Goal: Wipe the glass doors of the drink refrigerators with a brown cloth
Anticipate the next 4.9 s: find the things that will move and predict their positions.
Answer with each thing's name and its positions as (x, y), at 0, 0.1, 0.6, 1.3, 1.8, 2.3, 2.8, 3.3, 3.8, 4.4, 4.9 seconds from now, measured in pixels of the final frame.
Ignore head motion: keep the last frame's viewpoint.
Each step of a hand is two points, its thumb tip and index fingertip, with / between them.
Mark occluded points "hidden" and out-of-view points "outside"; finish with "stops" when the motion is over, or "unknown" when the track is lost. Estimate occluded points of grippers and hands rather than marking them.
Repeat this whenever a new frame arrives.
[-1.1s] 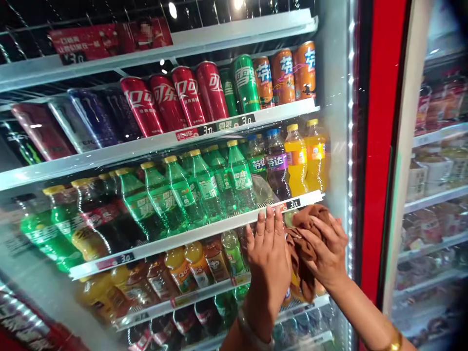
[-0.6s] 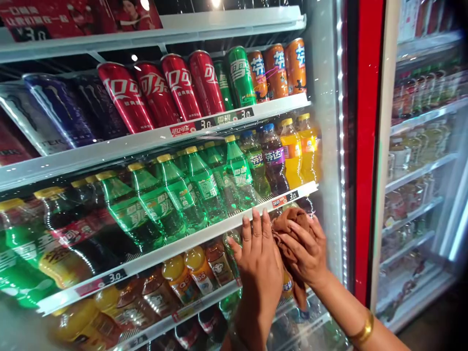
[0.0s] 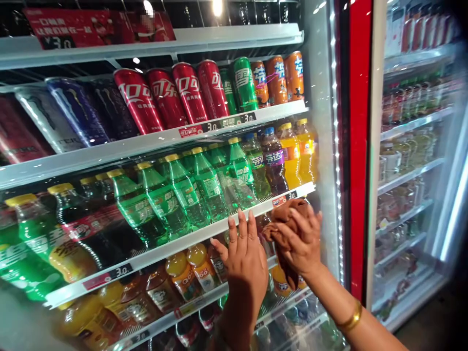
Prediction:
brown cloth: (288, 230) (295, 220) (275, 230) (230, 239) (198, 253) (172, 272) (148, 284) (138, 280) (124, 289) (26, 317) outside
left hand: (255, 239)/(250, 215) (254, 240)/(249, 216) (238, 247)/(233, 221) (207, 259)/(199, 233) (181, 275)/(171, 247) (146, 302)/(139, 270) (125, 312)/(108, 285) (126, 313)/(111, 284) (108, 328)/(94, 296) outside outside
right hand: (279, 231)/(275, 222) (281, 219)/(281, 208) (261, 230)/(259, 222) (227, 245)/(218, 237) (194, 257)/(184, 248) (164, 277)/(156, 269) (141, 291)/(129, 284) (128, 294)/(117, 285) (117, 298)/(104, 292) (18, 349)/(9, 332) outside

